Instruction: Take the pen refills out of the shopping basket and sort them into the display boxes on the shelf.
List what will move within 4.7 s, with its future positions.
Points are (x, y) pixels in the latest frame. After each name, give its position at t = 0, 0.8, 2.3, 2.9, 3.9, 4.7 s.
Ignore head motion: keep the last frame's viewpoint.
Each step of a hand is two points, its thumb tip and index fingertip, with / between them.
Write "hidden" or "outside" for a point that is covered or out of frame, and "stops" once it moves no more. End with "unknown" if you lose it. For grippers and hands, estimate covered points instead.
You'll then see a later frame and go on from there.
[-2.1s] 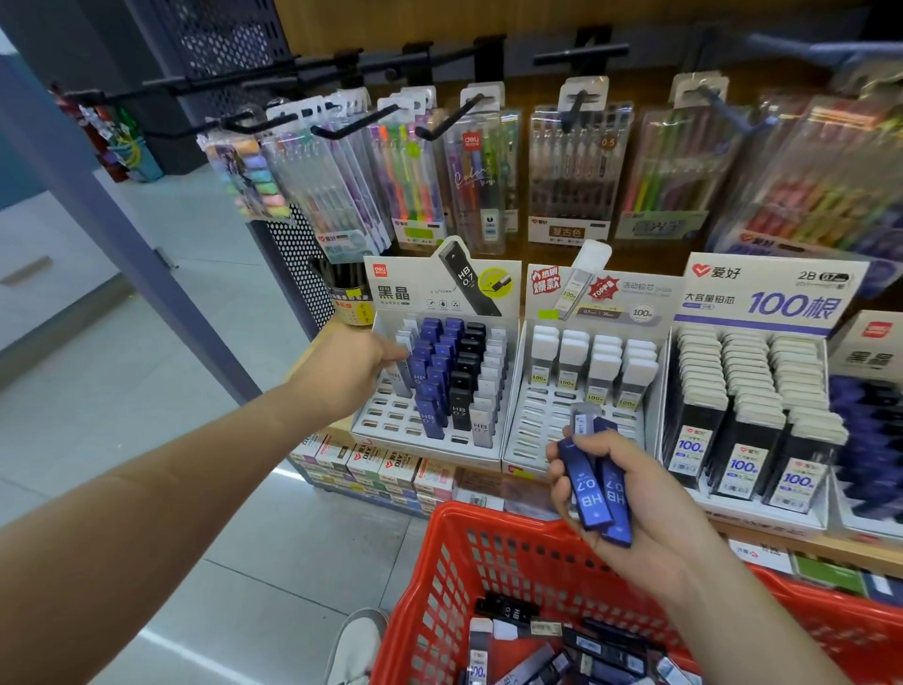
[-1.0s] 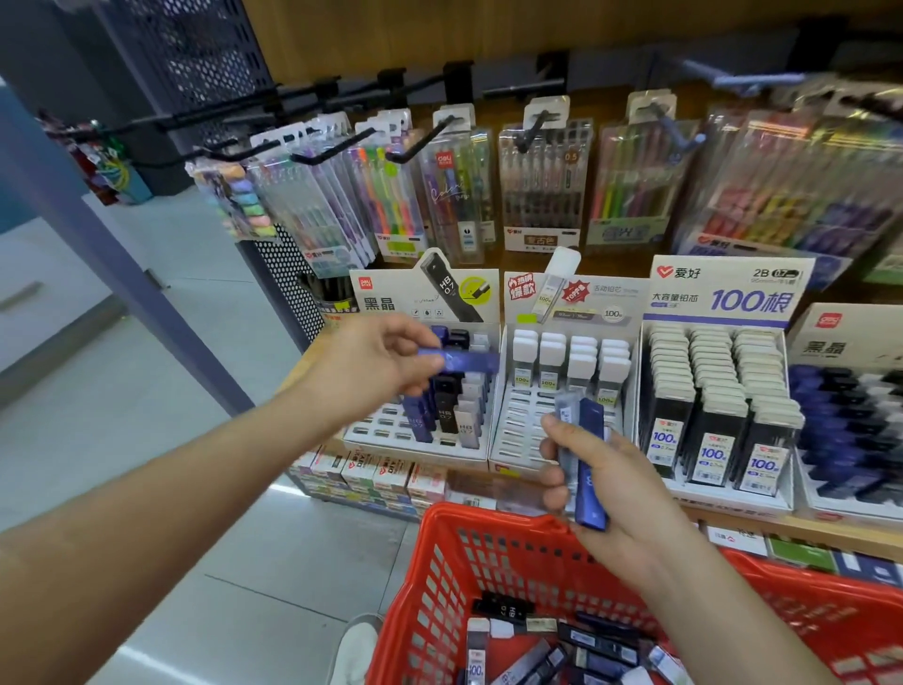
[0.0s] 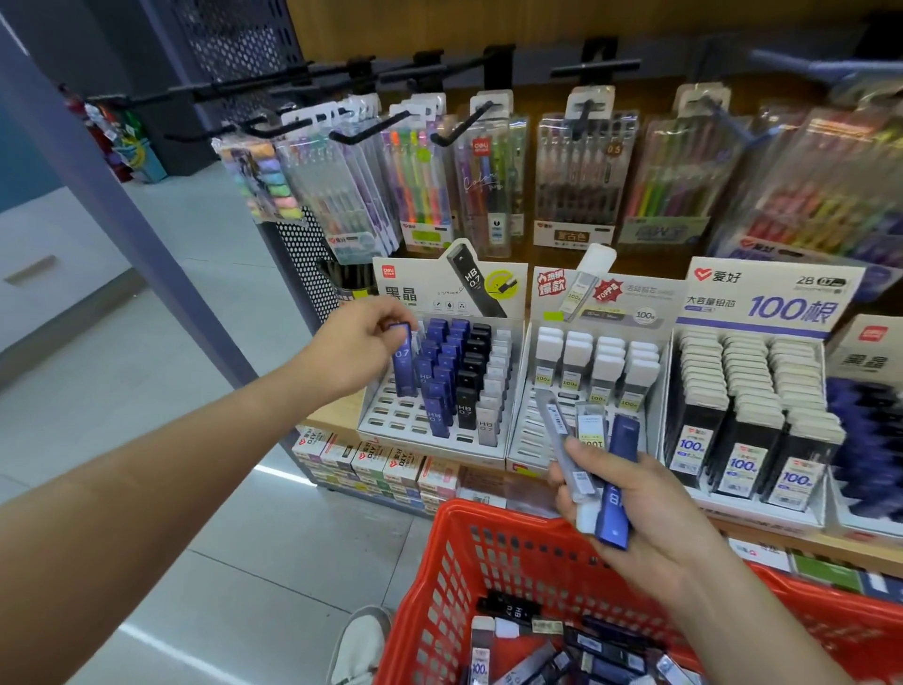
handful of blue and grey refill cases: (600, 473) outside outside outside outside (879, 466)
blue refill case: hidden (892, 442) outside stops
translucent grey refill case: (564, 446) outside outside outside outside (610, 372)
left hand: (400, 327)/(416, 328) (896, 410)/outside outside outside outside (579, 347)/(596, 339)
right hand: (559, 449)/(546, 446) outside outside outside outside (852, 415)/(806, 409)

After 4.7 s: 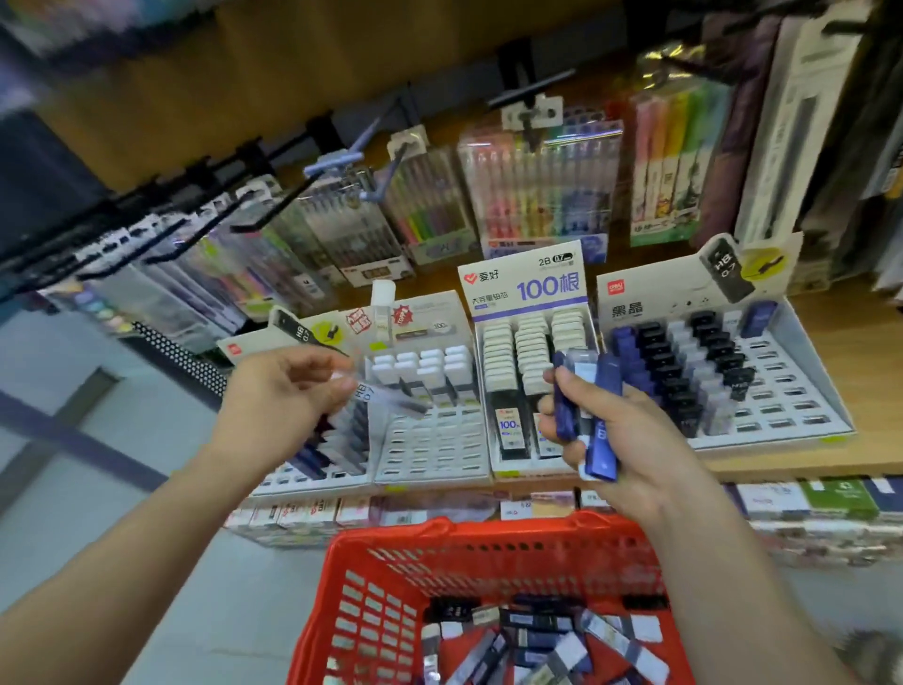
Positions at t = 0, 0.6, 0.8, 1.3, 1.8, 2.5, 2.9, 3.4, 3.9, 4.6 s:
handful of blue and grey refill cases: (590, 410) (467, 468) (462, 472) (436, 493) (444, 495) (424, 478) (421, 473) (406, 506) (391, 522) (384, 515)
translucent grey refill case: (381, 394) (300, 453) (273, 439) (259, 439) (266, 442) hidden hidden hidden hidden hidden
blue refill case: (563, 398) (439, 456) (435, 459) (413, 483) (419, 489) (386, 462) (373, 460) (235, 453) (255, 465) hidden
left hand: (350, 381)/(355, 372) (282, 439)/(287, 439) (247, 409)/(265, 408) (231, 424)/(249, 424) (241, 436)/(258, 425) (366, 464)/(381, 443) (356, 453)/(369, 482) (217, 435)/(227, 430) (239, 455)/(255, 442) (386, 500)/(400, 493)
right hand: (554, 376)/(540, 377) (429, 454)/(428, 452) (422, 458)/(428, 453) (398, 477)/(409, 475) (403, 486)/(415, 478) (377, 432)/(383, 449) (363, 454)/(380, 456) (368, 491)/(362, 477) (358, 489)/(346, 499) (352, 550)/(331, 489)

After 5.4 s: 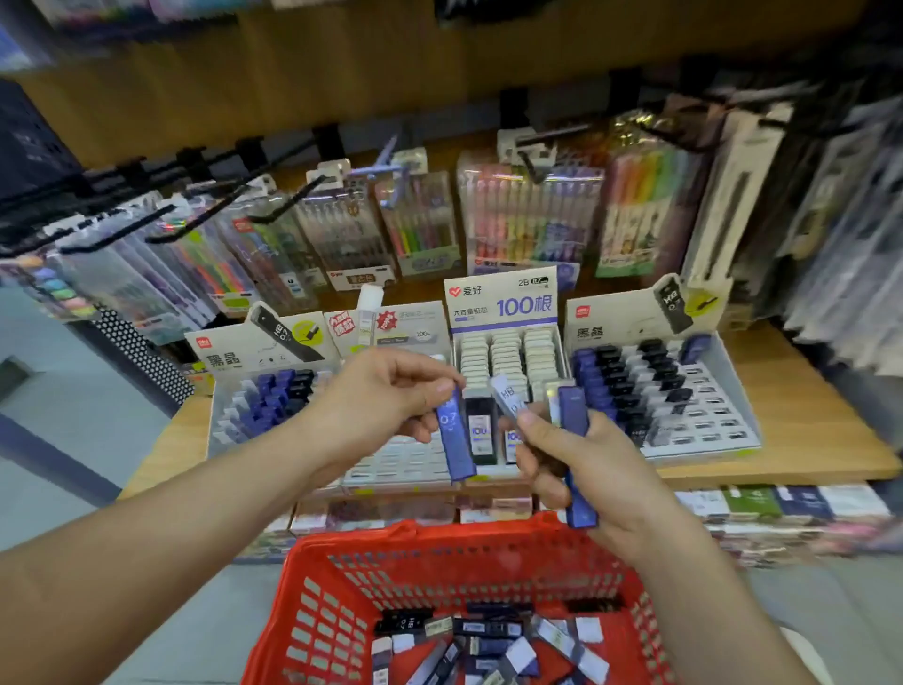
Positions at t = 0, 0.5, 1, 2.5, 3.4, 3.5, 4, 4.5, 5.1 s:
handful of blue and grey refill cases: (569, 449) (839, 464) (832, 476) (792, 475) (786, 427) (781, 420) hidden hidden hidden
blue refill case: (454, 432) (671, 373) (702, 356) stops
translucent grey refill case: (512, 404) (830, 411) (823, 422) (692, 344) (679, 352) stops
blue refill case: (577, 458) (842, 467) (835, 480) (792, 473) (775, 412) (783, 398) (564, 405) (265, 424) (225, 454)
clear refill case with white cap: hidden hidden hidden hidden (797, 440) (786, 432) (671, 428) (436, 488) (399, 505)
left hand: (448, 387)/(460, 386) (661, 348)/(670, 346) (705, 336)/(701, 337) (689, 332)/(692, 327) (751, 345)/(747, 363) (770, 387)/(760, 378) (546, 396)/(543, 370) (237, 405)/(256, 397) (205, 441)/(217, 440)
right hand: (516, 415)/(500, 433) (813, 412)/(811, 417) (807, 423)/(808, 426) (817, 426)/(811, 433) (802, 391)/(779, 371) (790, 380)/(756, 358) (602, 412)/(619, 415) (397, 468)/(387, 453) (389, 498)/(374, 492)

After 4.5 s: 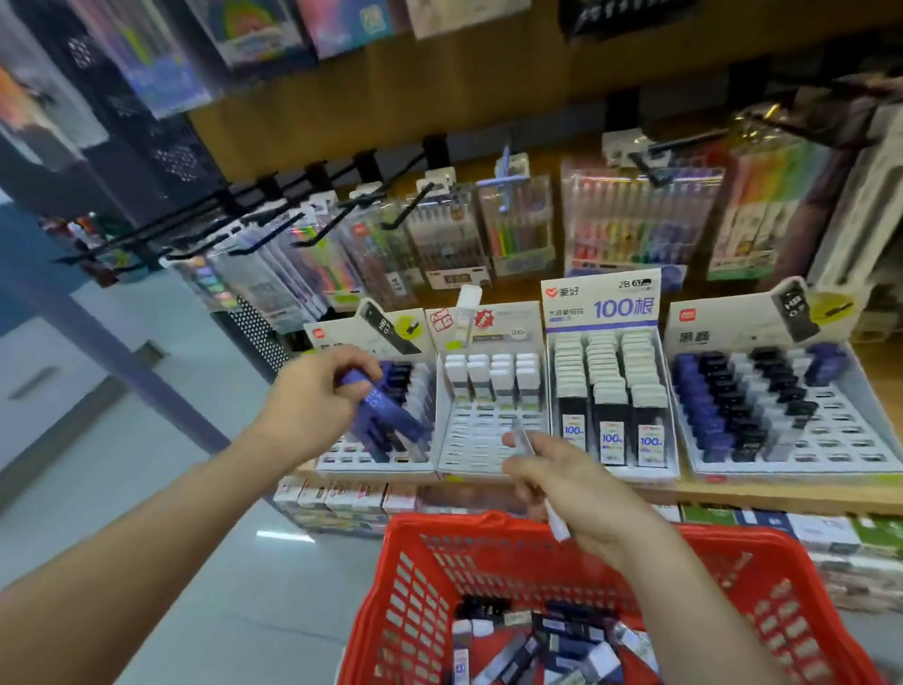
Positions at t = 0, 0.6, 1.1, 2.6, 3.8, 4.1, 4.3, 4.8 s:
blue refill case: (384, 407) (339, 433) (345, 428) hidden hidden hidden hidden hidden
clear refill case with white cap: (539, 480) (511, 493) (496, 496) (448, 388) (459, 380) stops
left hand: (360, 389)/(378, 382) (323, 420)/(332, 420) (335, 415)/(346, 418) (429, 373)/(433, 373) (463, 379)/(465, 381) (507, 463)/(517, 464) (533, 628)/(537, 633) outside/(483, 613)
right hand: (501, 458)/(491, 443) (488, 486)/(473, 479) (469, 504)/(472, 489) (518, 502)/(511, 454) (544, 503)/(518, 456) (634, 572)/(622, 573) (677, 680)/(655, 634) (590, 669)/(557, 601)

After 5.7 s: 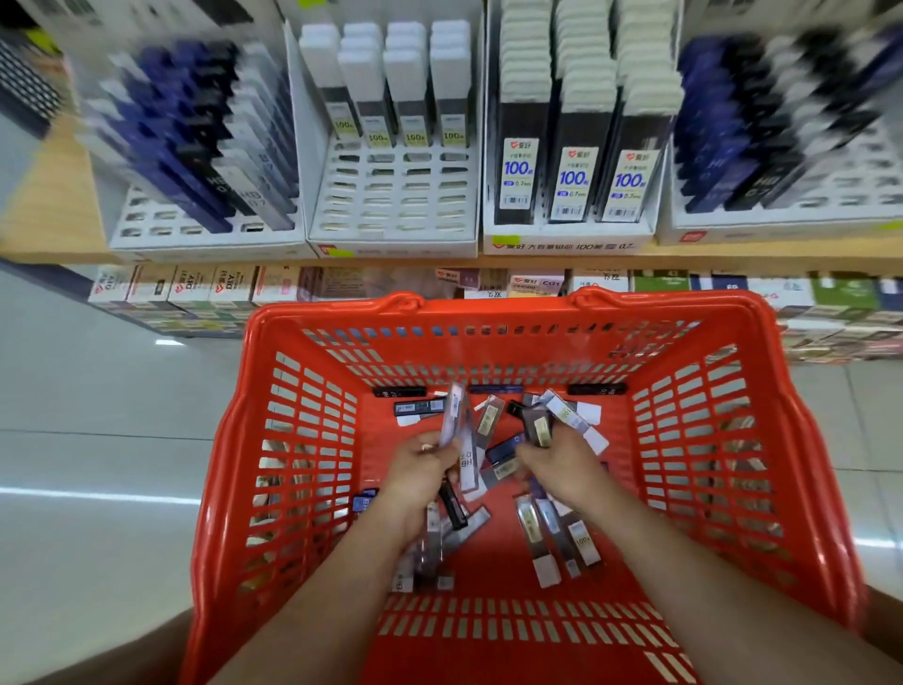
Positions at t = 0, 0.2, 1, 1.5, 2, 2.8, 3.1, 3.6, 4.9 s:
handful of assorted refill cases: (536, 427) (518, 451) (595, 451) (562, 630) (570, 566) (760, 372) (888, 200) outside outside
black refill case: (451, 501) (472, 513) (451, 481) (423, 439) (473, 380) (561, 276) (713, 98) (859, 90) (820, 62)
white-capped refill case labelled 100: (454, 421) (481, 418) (447, 499) (378, 664) (448, 649) (875, 267) outside outside outside
left hand: (463, 444)/(469, 446) (489, 444)/(495, 453) (584, 512)/(547, 569) (383, 336)/(408, 317) (496, 388)/(492, 360) (591, 202)/(596, 192) (773, 61)/outside outside outside
right hand: (519, 449)/(524, 455) (482, 440)/(481, 456) (514, 430)/(528, 432) (409, 605)/(447, 563) (455, 553)/(478, 533) (700, 306)/(623, 294) (860, 93)/(773, 123) outside outside

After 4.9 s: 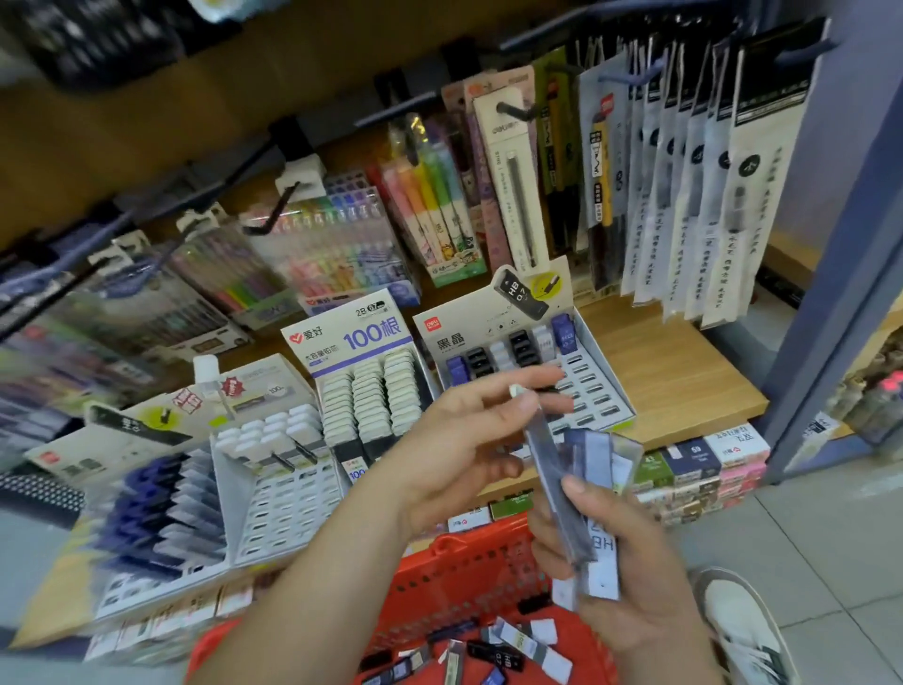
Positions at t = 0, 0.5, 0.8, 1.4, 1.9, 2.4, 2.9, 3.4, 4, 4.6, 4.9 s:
handful of assorted refill cases: (595, 511) (529, 532) (516, 535) (480, 536) (438, 549) (415, 558) (304, 548) (188, 565) (237, 553) (212, 562) (212, 562)
white-capped refill case labelled 100: (550, 473) (311, 475) (329, 487) (349, 480) hidden hidden hidden hidden hidden hidden hidden
translucent grey refill case: hidden hidden hidden (453, 532) (409, 538) (330, 522) (233, 621) (109, 541) (57, 568) (85, 570) (93, 570)
left hand: (543, 400)/(562, 381) (281, 435)/(283, 429) (318, 466)/(325, 463) (349, 455)/(344, 432) (367, 475)/(371, 449) (308, 494)/(286, 482) (243, 622)/(227, 500) (123, 536)/(96, 496) (34, 550)/(41, 542) (49, 564)/(74, 550) (71, 565)/(97, 538)
right hand: (567, 506)/(534, 468) (513, 468)/(484, 473) (488, 479)/(477, 488) (443, 515)/(434, 493) (399, 518)/(390, 503) (376, 510)/(358, 527) (232, 530)/(249, 526) (122, 600)/(147, 575) (200, 548)/(197, 546) (157, 571)/(182, 562) (154, 568)/(179, 560)

